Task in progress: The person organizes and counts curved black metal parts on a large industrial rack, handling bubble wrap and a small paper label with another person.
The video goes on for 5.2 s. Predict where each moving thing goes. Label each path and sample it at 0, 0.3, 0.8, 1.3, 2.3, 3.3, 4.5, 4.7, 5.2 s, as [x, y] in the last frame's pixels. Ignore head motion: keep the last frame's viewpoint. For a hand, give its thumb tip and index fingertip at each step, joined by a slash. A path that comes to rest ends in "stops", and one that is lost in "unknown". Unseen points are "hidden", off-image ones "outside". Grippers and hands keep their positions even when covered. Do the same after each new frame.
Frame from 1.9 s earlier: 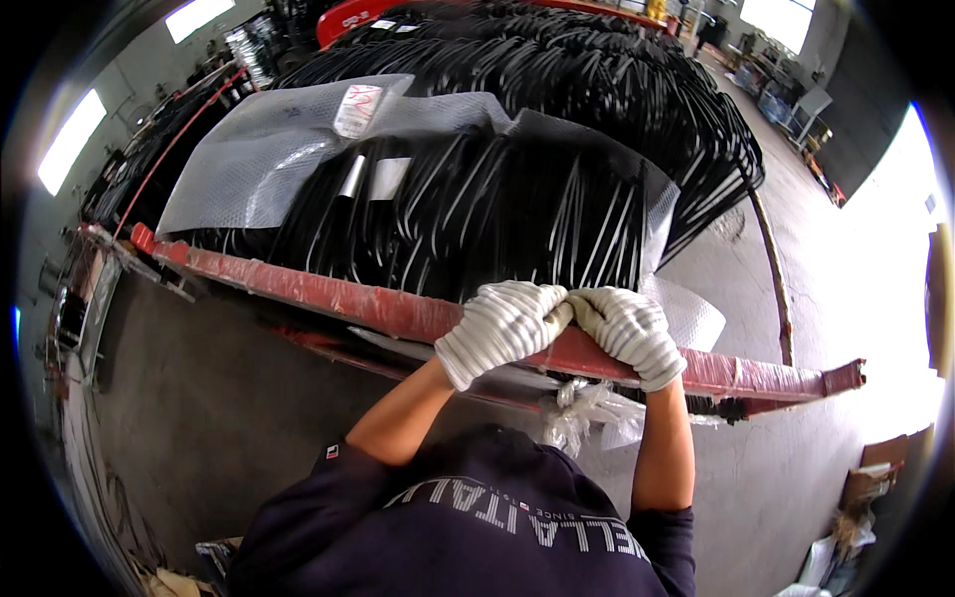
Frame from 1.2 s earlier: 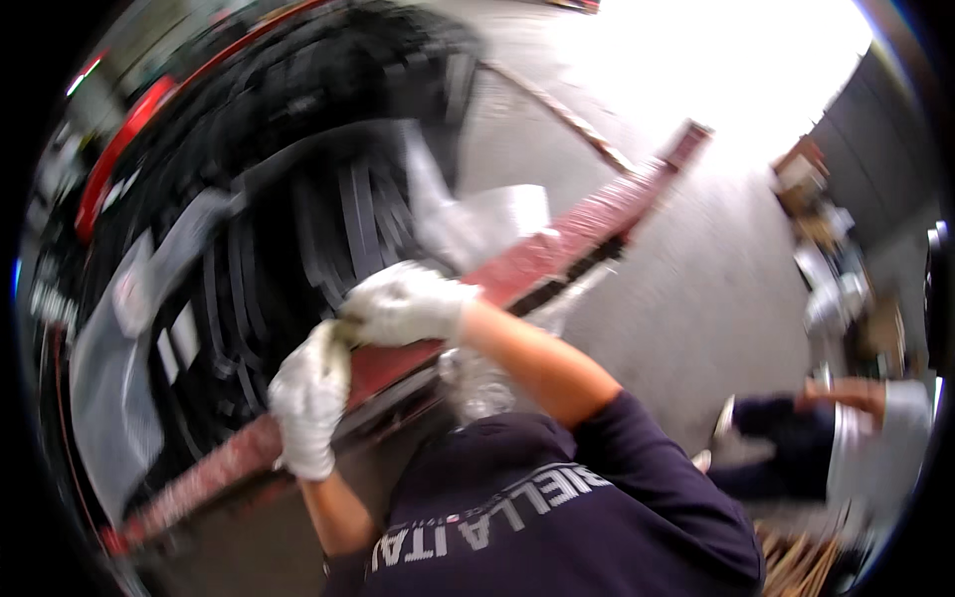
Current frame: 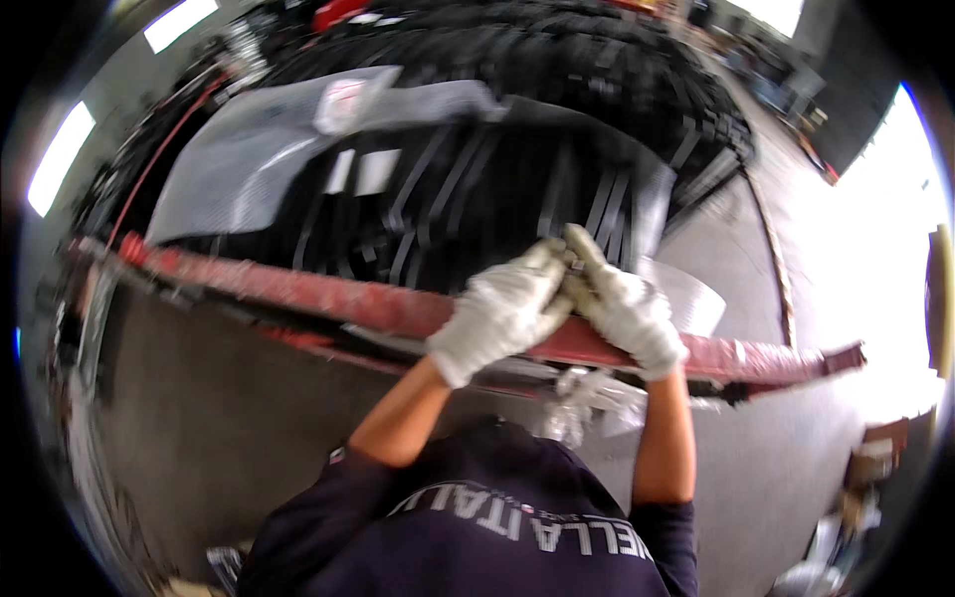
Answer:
left hand: [559, 294]/[562, 253] [567, 295]/[554, 286] [567, 295]/[559, 272] [565, 292]/[579, 233] [566, 295]/[567, 241] [569, 295]/[555, 277] [562, 297]/[560, 229] [561, 298]/[559, 228] [561, 300]/[551, 216]
right hand: [565, 281]/[579, 229] [568, 279]/[567, 247] [570, 276]/[569, 255] [576, 279]/[590, 214] [573, 279]/[583, 226] [570, 279]/[573, 238] [573, 281]/[576, 228] [574, 279]/[576, 227] [575, 279]/[576, 217]

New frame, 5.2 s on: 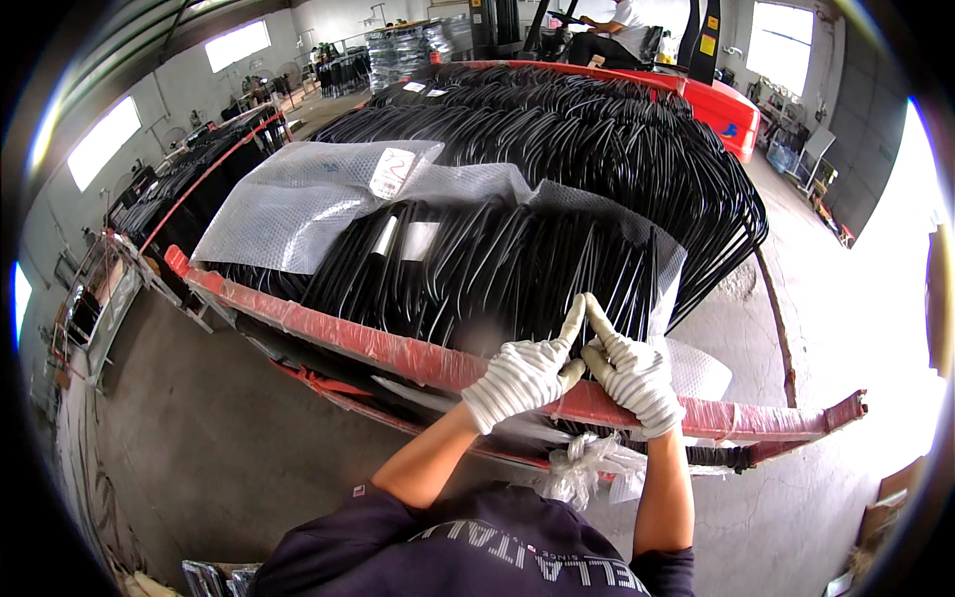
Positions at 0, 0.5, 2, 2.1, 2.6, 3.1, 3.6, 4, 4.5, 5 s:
left hand: [576, 370]/[572, 295] [576, 370]/[570, 293] [575, 367]/[588, 326] [575, 368]/[589, 325] [573, 367]/[575, 338] [572, 366]/[585, 320] [572, 368]/[574, 338] [573, 369]/[570, 342] stops
right hand: [590, 352]/[594, 296] [590, 354]/[593, 291] [583, 356]/[608, 293] [582, 358]/[601, 299] [578, 357]/[585, 317] [580, 357]/[590, 303] [580, 355]/[583, 320] stops

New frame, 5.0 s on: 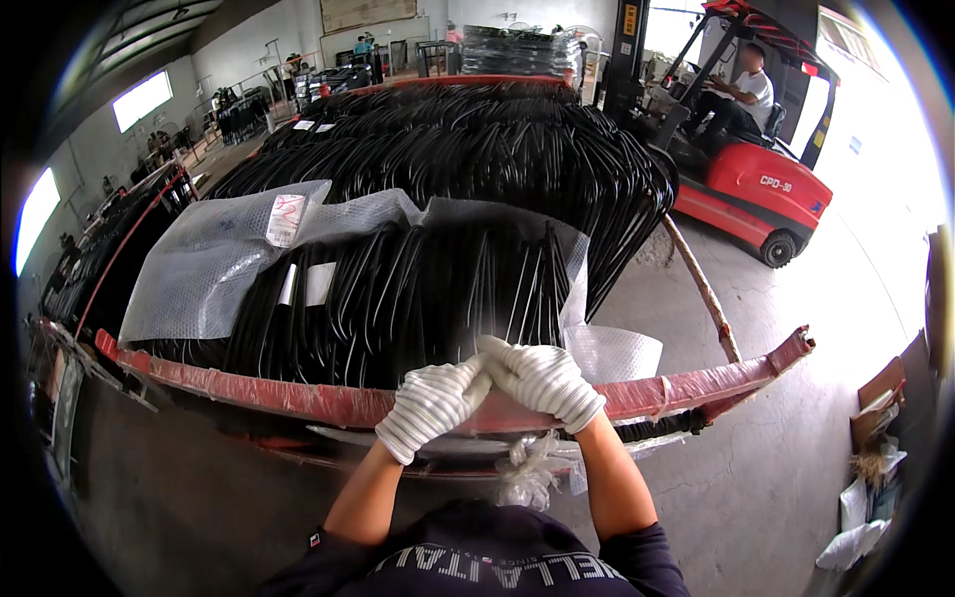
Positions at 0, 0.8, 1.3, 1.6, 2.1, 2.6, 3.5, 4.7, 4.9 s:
long bubble wrap strip: [576, 275] [576, 275] [576, 275] [576, 275] [576, 275] [576, 275] [576, 275] [576, 304] [579, 292]
left hand: [486, 379]/[478, 357] [487, 379]/[481, 359] [490, 374]/[484, 361] [490, 376]/[483, 355] [489, 377]/[484, 346] [482, 370]/[475, 345] [446, 352]/[443, 360] [498, 305]/[485, 281] [549, 269]/[539, 248]
right hand: [490, 363]/[485, 337] [491, 363]/[489, 339] [491, 363]/[489, 340] [492, 362]/[490, 335] [492, 361]/[488, 332] [485, 356]/[486, 317] [631, 346]/[634, 345] [607, 281]/[618, 278] [603, 261]/[612, 265]

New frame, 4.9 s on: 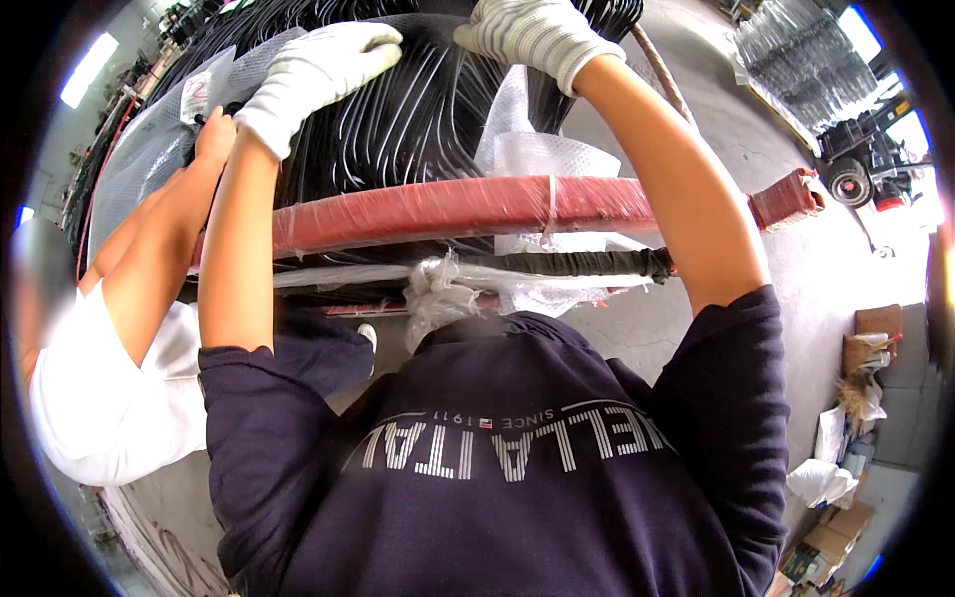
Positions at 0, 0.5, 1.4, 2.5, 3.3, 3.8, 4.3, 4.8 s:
long bubble wrap strip: [509, 96] [503, 114] [507, 87] stops
left hand: [395, 54]/[393, 37] [456, 67]/[436, 67] [447, 145]/[440, 140] stops
right hand: [462, 31]/[493, 40] [458, 53]/[475, 54] [459, 121]/[486, 117] [466, 129]/[492, 124] [464, 137]/[487, 128] stops

